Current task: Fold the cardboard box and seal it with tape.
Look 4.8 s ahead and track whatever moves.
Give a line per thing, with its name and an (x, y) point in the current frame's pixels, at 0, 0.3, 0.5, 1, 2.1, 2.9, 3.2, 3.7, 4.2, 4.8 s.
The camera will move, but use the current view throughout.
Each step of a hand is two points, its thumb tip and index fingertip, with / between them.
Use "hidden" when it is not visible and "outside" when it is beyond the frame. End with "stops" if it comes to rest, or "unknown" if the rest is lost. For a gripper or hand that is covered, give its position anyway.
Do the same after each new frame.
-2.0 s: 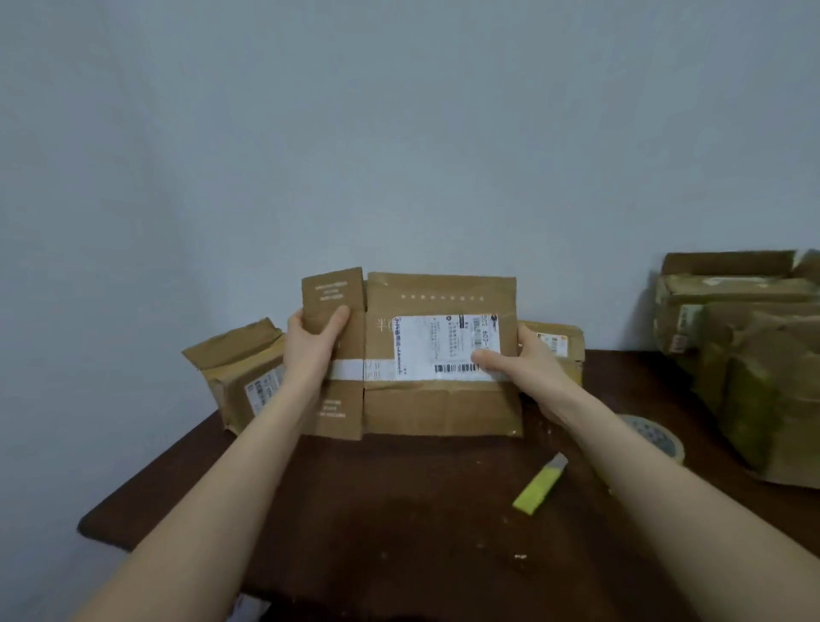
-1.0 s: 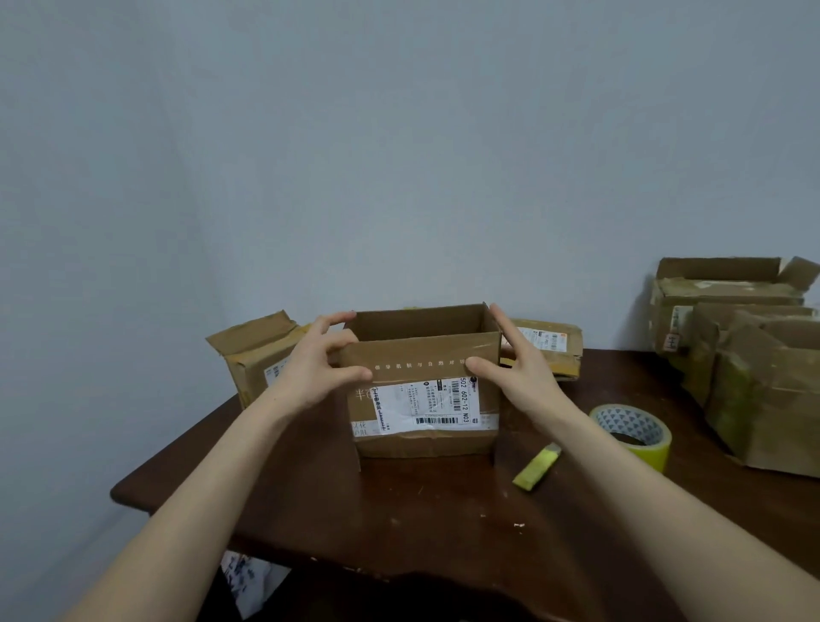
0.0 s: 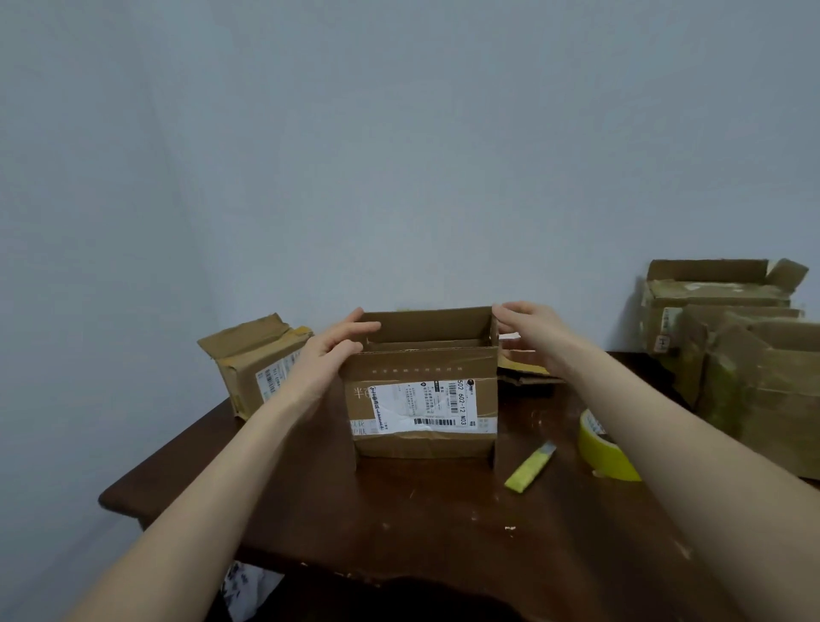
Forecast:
cardboard box with white shipping label and white stripe: (423, 387) (430, 383) (434, 382) (440, 382) (428, 396) (444, 415) (444, 417) (456, 418) (452, 416) (446, 420)
yellow tape roll: (605, 449) (605, 449) (605, 449) (605, 449) (605, 449) (605, 449) (605, 449) (622, 449) (584, 377) (440, 352)
left hand: (356, 341)/(381, 324) (360, 345)/(387, 311) (365, 326)/(383, 315) (384, 350)/(392, 372) (394, 373)/(395, 338) (434, 385)/(442, 365) (448, 391)/(464, 371) (450, 387)/(465, 372) (451, 385)/(466, 373) (411, 329)/(426, 341)
right hand: (490, 308)/(495, 309) (476, 307)/(497, 311) (477, 301)/(485, 310) (482, 327)/(509, 307) (445, 385)/(460, 356) (457, 418)/(480, 370) (460, 432)/(481, 369) (592, 441)/(607, 433) (581, 336)/(577, 358) (424, 294)/(444, 338)

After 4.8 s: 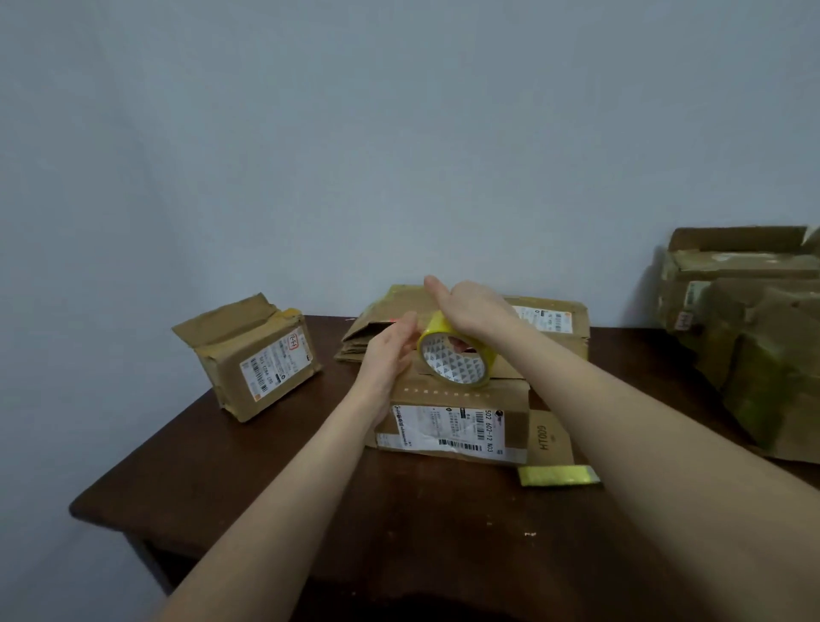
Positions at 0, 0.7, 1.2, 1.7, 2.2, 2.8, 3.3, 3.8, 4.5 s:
cardboard box with white shipping label and white stripe: (455, 413) (455, 413) (455, 413) (453, 416) (459, 419) (472, 413) (481, 413) (484, 410) (460, 400)
yellow tape roll: (456, 350) (465, 347) (464, 346) (450, 351) (444, 349) (544, 358) (537, 357) (655, 402) (610, 418)
left hand: (414, 313)/(431, 328) (390, 331)/(397, 342) (365, 339)/(371, 342) (374, 393)/(380, 395) (440, 387)/(420, 346) (448, 392)/(424, 350) (527, 423)/(476, 363) (506, 419)/(484, 357) (537, 410)/(535, 359)
right hand: (427, 273)/(451, 323) (440, 326)/(453, 305) (436, 323)/(451, 309) (407, 324)/(415, 301) (413, 333)/(424, 295) (482, 334)/(481, 311) (511, 348)/(524, 324) (595, 362)/(593, 346) (575, 396)/(576, 374)

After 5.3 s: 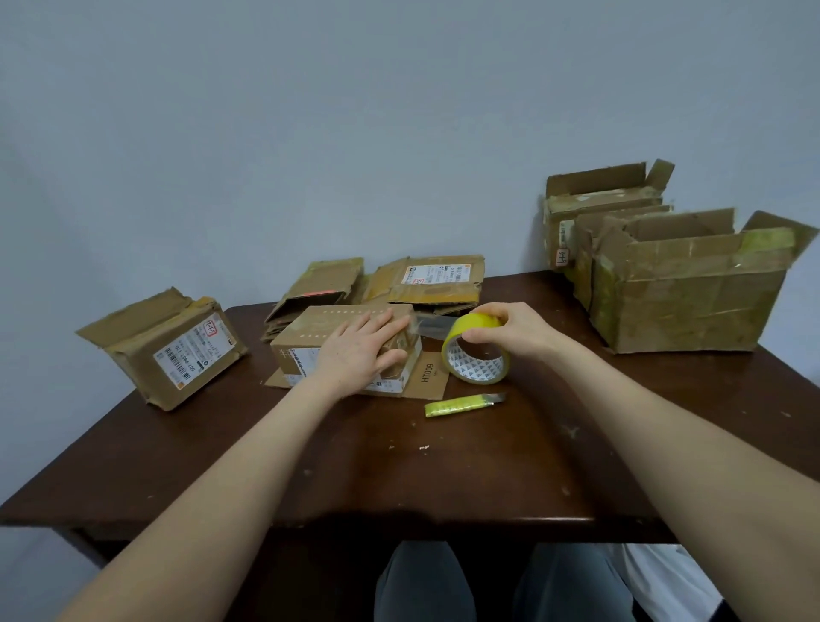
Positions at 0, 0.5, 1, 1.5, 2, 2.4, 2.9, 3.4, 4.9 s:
yellow tape roll: (475, 350) (475, 350) (474, 351) (479, 354) (473, 353) (465, 351) (466, 350) (467, 349) (543, 319)
yellow utility knife: (464, 404) (472, 401) (401, 358) (398, 312) (399, 322) (403, 349) (407, 345) (410, 340) (505, 381)
left hand: (405, 348)/(407, 313) (469, 403)/(467, 380) (397, 366)/(392, 362) (397, 309)/(391, 319) (397, 321)/(391, 331) (408, 346)/(395, 358) (410, 341)/(397, 354) (409, 337)/(397, 348) (511, 381)/(491, 375)
right hand: (461, 335)/(468, 319) (456, 332)/(471, 311) (454, 307)/(472, 330) (446, 331)/(458, 324) (445, 323)/(442, 320) (445, 320)/(442, 325) (448, 323)/(444, 327) (450, 320)/(444, 325) (540, 278)/(533, 283)

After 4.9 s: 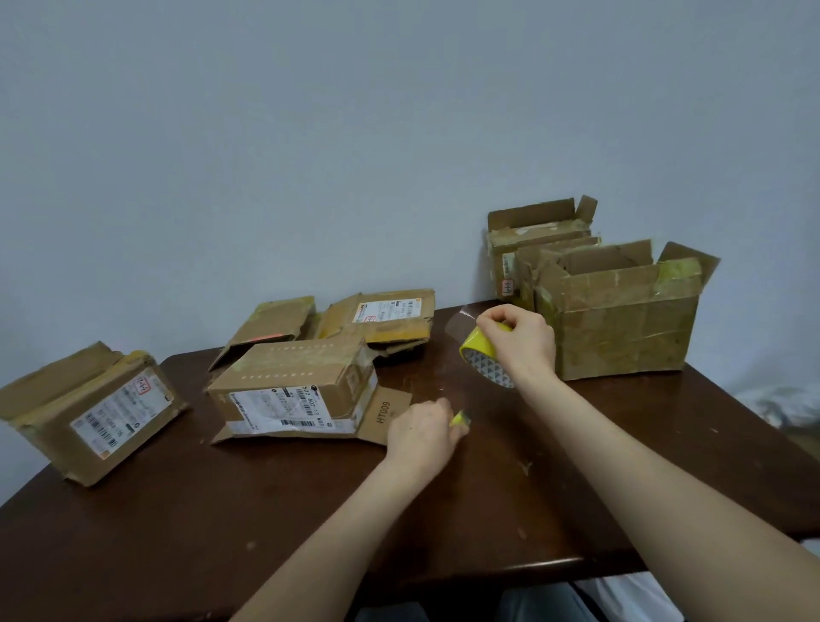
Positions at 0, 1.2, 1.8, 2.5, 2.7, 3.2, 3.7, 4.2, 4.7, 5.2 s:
cardboard box with white shipping label and white stripe: (295, 387) (295, 387) (295, 387) (286, 398) (295, 408) (289, 412) (275, 370) (139, 366) outside outside
yellow tape roll: (491, 354) (503, 365) (529, 392) stops
left hand: (465, 418)/(445, 413) (464, 388)/(448, 381) (425, 364)/(438, 362) (253, 368)/(242, 391) (248, 376)/(238, 408) (219, 387)/(238, 407) (208, 355)/(204, 338) (75, 390)/(25, 373) outside outside
right hand: (484, 314)/(478, 319) (488, 346)/(487, 332) (474, 320)/(464, 323) (324, 361)/(372, 339) (336, 360)/(353, 378) (346, 357)/(350, 379) (323, 326)/(347, 315) (225, 351)/(245, 307) (45, 476)/(64, 420) outside/(7, 432)

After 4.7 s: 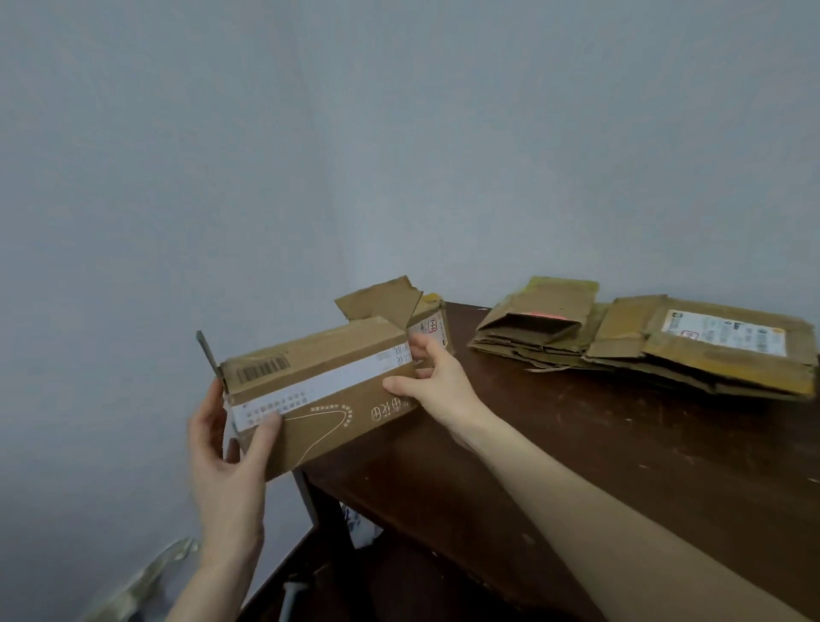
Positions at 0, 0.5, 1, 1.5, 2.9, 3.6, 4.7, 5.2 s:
cardboard box with white shipping label and white stripe: (320, 395) (295, 394) (362, 345) (389, 332) (385, 344) stops
small cardboard box with red sticker: (545, 308) (545, 308) (545, 308) (545, 308) (593, 347) (661, 427) (661, 455) (662, 455)
left hand: (273, 410)/(223, 377) (261, 404)/(212, 382) (344, 361)/(302, 334) (379, 359)/(354, 342) (584, 309)/(516, 281) (642, 388)/(634, 375) (666, 386)/(675, 348) (664, 392)/(672, 355)
right hand: (385, 385)/(398, 342) (347, 353)/(354, 333) (402, 326)/(413, 309) (432, 349)/(434, 334) (622, 361)/(645, 312) (729, 407)/(707, 385) (658, 408)/(673, 351) (664, 434)/(680, 354)

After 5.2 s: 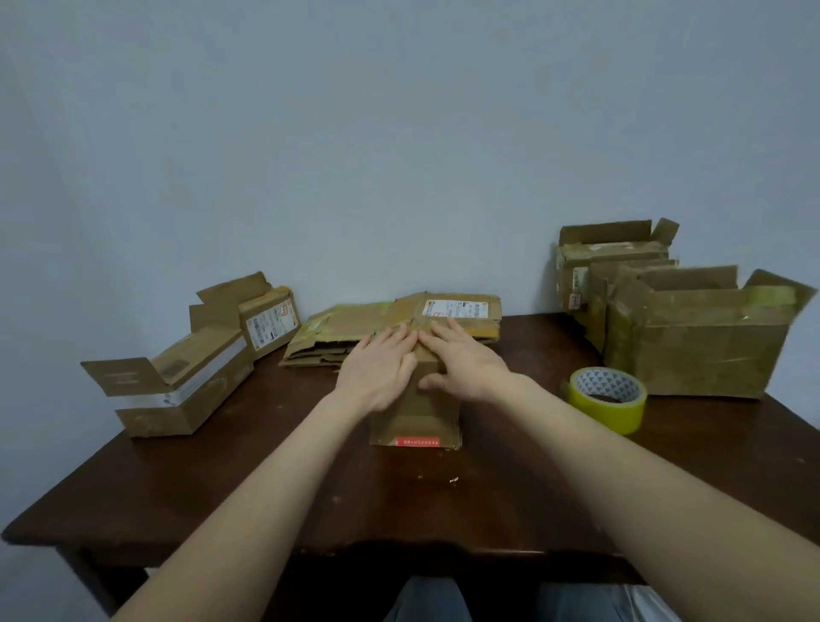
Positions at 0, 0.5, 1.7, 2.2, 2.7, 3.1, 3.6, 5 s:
yellow tape roll: (606, 399) (596, 403) (433, 315) (432, 312) (408, 314) (419, 316) (407, 319) (478, 323)
left hand: (410, 350)/(414, 325) (418, 341)/(417, 334) (383, 302)/(386, 313) (398, 299)/(394, 316) (356, 323)/(357, 335) (348, 340)/(348, 349) (377, 329)/(386, 330) (448, 364)/(417, 324)
right hand: (415, 380)/(418, 323) (591, 397)/(593, 391) (403, 264)/(410, 283) (394, 278)/(401, 276) (391, 294)/(398, 277) (388, 296)/(403, 275) (378, 296)/(383, 277) (445, 298)/(463, 278)

